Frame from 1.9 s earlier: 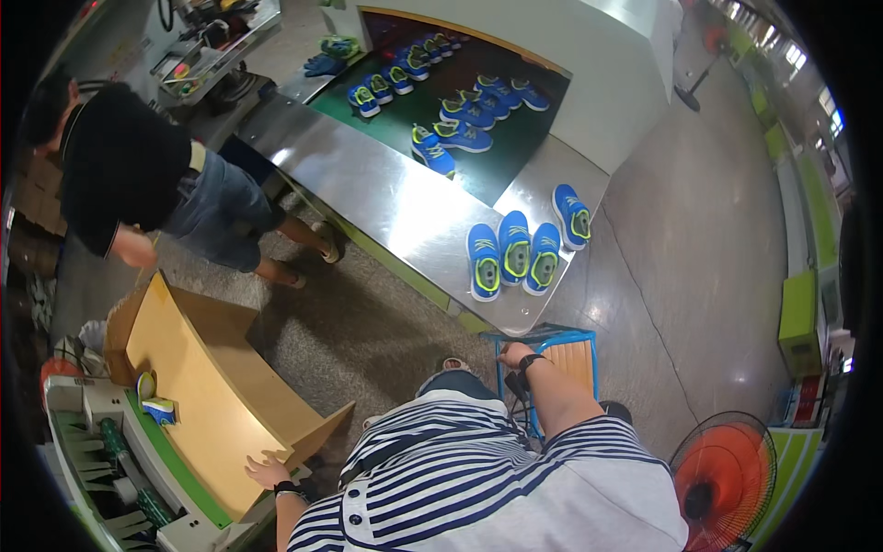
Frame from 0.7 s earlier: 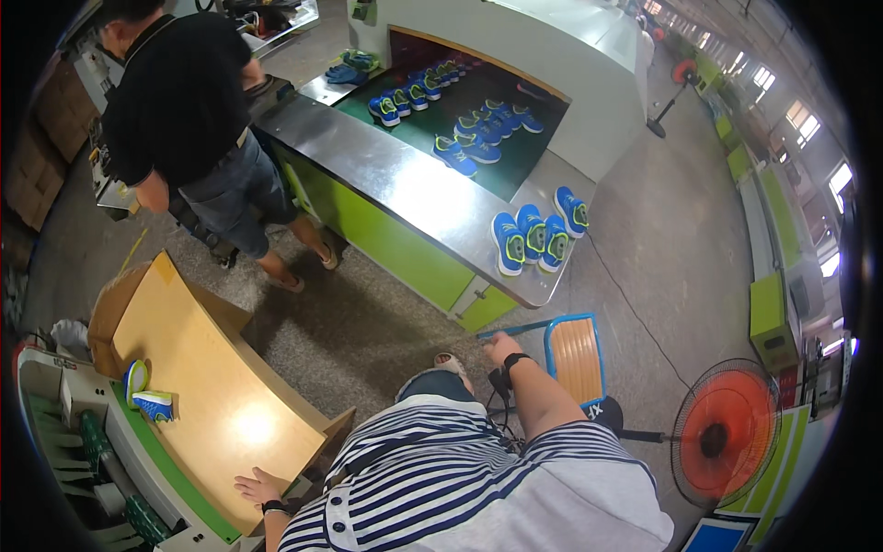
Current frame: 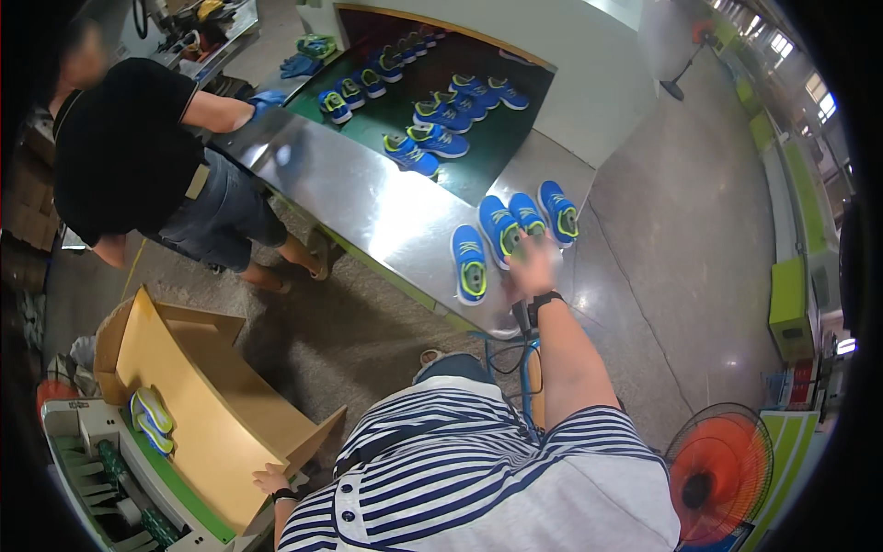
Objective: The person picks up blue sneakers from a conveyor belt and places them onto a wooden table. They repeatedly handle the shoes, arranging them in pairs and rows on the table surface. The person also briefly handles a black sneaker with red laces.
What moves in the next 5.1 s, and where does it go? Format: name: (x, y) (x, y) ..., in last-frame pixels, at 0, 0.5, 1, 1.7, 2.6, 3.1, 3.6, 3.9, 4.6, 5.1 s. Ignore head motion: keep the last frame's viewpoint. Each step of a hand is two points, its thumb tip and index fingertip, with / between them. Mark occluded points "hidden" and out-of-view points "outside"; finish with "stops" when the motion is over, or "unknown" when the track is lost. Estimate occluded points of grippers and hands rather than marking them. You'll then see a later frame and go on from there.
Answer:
blue sneaker with green trim: (469, 264) (465, 258) (590, 187) (558, 173) hidden hidden hidden hidden hidden hidden
blue sneaker with green trim: hidden hidden hidden hidden (156, 418) (156, 418) (156, 418) (168, 421) (203, 471) (198, 467)
blue sneaker with green trim: (157, 430) (157, 430) (157, 430) (157, 430) (157, 430) (157, 430) (157, 430) (157, 430) (176, 430) (180, 398)
left hand: (264, 460)/(250, 470) (266, 428)/(241, 427) (290, 460)/(260, 459) (308, 483)/(277, 482) (343, 492)/(326, 502) (347, 510)/(341, 514) (290, 517)/(287, 521) (218, 480)/(219, 483) (230, 460)/(223, 488) (221, 454)/(207, 471)
right hand: (506, 262)/(522, 231) (462, 280)/(473, 240) (587, 207)/(598, 180) (552, 214)/(558, 190) (449, 211)/(439, 196) (313, 356)/(300, 350) (186, 395)/(163, 396) (179, 402)/(169, 395) (156, 440)/(165, 431) (173, 389)/(173, 388)

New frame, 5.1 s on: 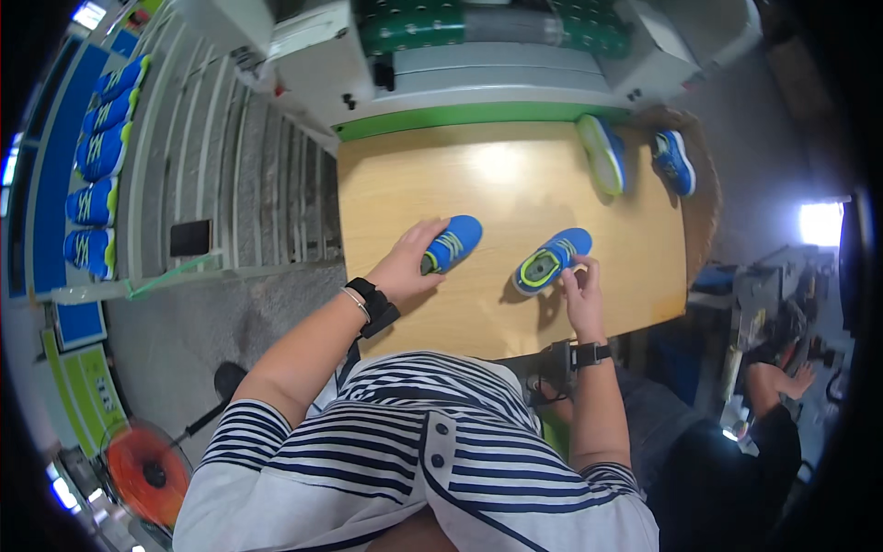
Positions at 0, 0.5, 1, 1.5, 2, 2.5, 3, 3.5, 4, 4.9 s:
blue sneaker with green trim: (450, 244) (398, 209) (388, 213) (388, 204) (388, 204) (388, 204) (388, 204) (381, 215) (426, 193) outside
blue sneaker with green trim: (552, 261) (467, 222) (427, 220) (427, 220) (448, 191) outside outside stops
blue sneaker with green trim: (602, 153) (602, 153) (602, 147) (551, 243) (554, 200) outside outside stops
blue sneaker with green trim: hidden hidden (653, 171) (653, 171) (653, 171) (653, 171) (632, 181) (503, 244) (512, 248) outside
left hand: (442, 281)/(443, 221) (410, 233)/(391, 197) (394, 261)/(385, 225) (434, 258)/(416, 210) (451, 204)/(435, 165) outside (363, 249)/(354, 219) (405, 257)/(368, 199) (441, 225)/(412, 171) (471, 176)/(492, 135)
right hand: (567, 271)/(570, 262) (455, 259)/(490, 218) (606, 177)/(622, 160) (583, 255)/(579, 224) (539, 227)/(578, 202) (556, 18)/outside (625, 210)/(641, 205) (495, 240)/(511, 206) (494, 286)/(535, 245) (696, 180)/(717, 185)

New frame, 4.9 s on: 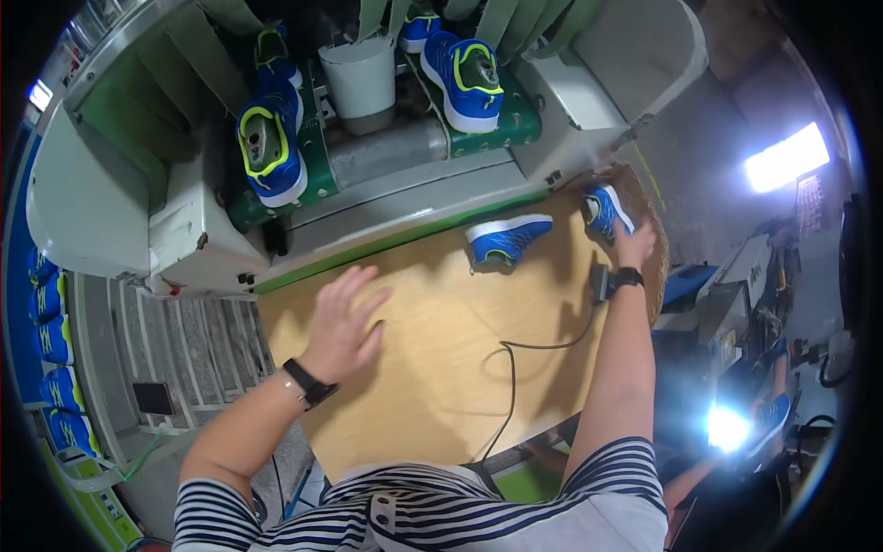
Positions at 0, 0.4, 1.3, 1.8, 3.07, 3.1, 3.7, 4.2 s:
blue sneaker with green trim: (606, 214) (570, 267) (418, 375) (409, 372) (404, 397) (404, 397) (476, 295) (402, 81)
blue sneaker with green trim: (506, 239) (499, 235) (371, 380) (376, 389) (373, 403) stops
blue sneaker with green trim: hidden hidden hidden (538, 250) (359, 366) (347, 361) (235, 165) (185, 176)
left hand: (376, 327)/(384, 291) (474, 268)/(484, 220) (356, 437)/(346, 406) (373, 423)/(376, 394) (333, 354)/(350, 326) (318, 341)/(334, 314) (307, 160)/(236, 132) (357, 416)/(336, 375)
right hand: (619, 222)/(642, 219) (574, 297)/(592, 286) (433, 392)/(432, 363) (426, 376)/(421, 357) (405, 366)/(420, 315) (400, 365)/(422, 310) (495, 299)/(535, 260) (447, 148)/(464, 95)

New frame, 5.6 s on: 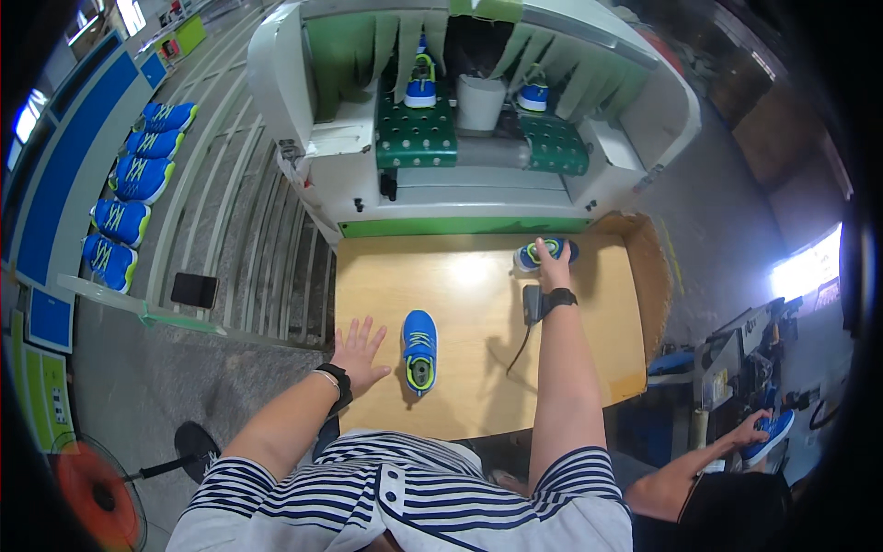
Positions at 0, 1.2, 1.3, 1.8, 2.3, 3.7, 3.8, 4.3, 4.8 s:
blue sneaker with green trim: (418, 352) (383, 298) (379, 302) (390, 311) (426, 101) (436, 91) stops
blue sneaker with green trim: (545, 254) (418, 352) (416, 353) (440, 324) (542, 123) (532, 99) stops
blue sneaker with green trim: hidden hidden hidden (546, 324) (546, 324) (457, 337) stops
left hand: (388, 370)/(382, 328) (387, 332)/(378, 286) (385, 335)/(372, 292) (406, 340)/(387, 298) (450, 124)/(412, 92) (312, 370)/(313, 350) (292, 371)/(290, 361) (278, 374)/(276, 366) (272, 376)/(270, 372)
right hand: (535, 242)/(562, 243) (408, 338)/(407, 296) (408, 352)/(408, 309) (444, 344)/(468, 308) (547, 163)/(560, 125) (450, 383)/(484, 351) (446, 398)/(482, 366) (422, 423)/(474, 389) unknown

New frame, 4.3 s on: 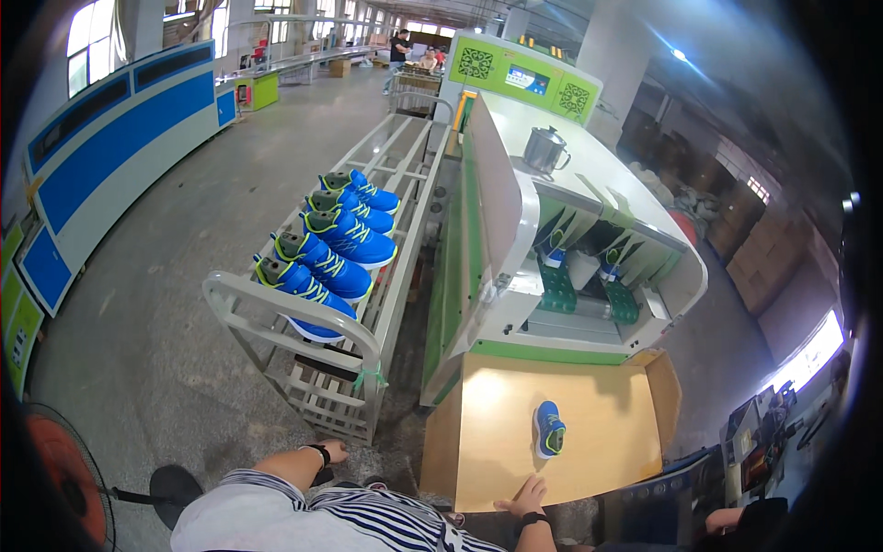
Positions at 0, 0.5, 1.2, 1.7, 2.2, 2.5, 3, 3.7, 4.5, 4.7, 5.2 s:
left hand: (346, 456)/(339, 449) (337, 457)/(330, 453) (335, 458)/(329, 455) (335, 456)/(331, 454) (335, 459)/(328, 455) (333, 457)/(327, 455) (336, 458)/(330, 457) (334, 461)/(328, 457) (335, 462)/(330, 459) (337, 460)/(333, 457) (405, 442)/(432, 423)

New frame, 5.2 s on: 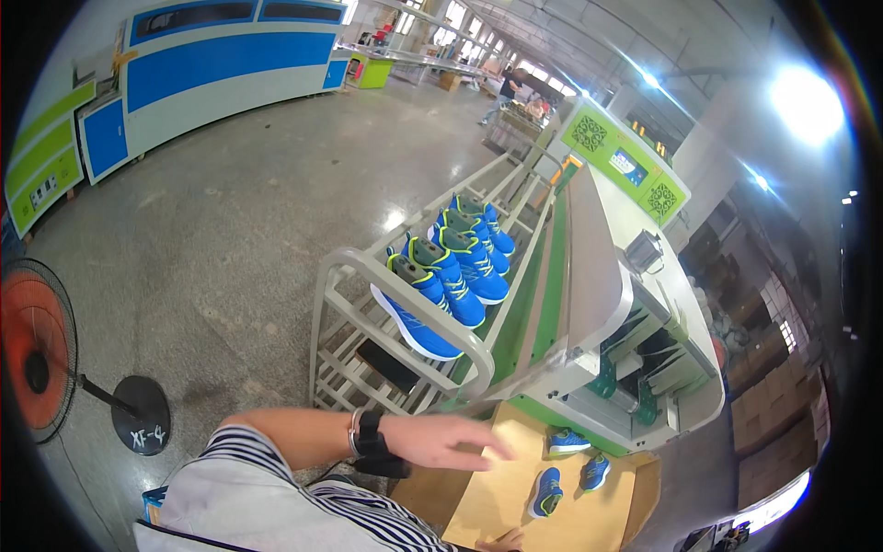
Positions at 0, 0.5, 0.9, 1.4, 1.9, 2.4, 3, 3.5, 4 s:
blue sneaker with green trim: (595, 473) (595, 473) (595, 473) (595, 473) (595, 473) (595, 473) (595, 473) (595, 473) (638, 477)

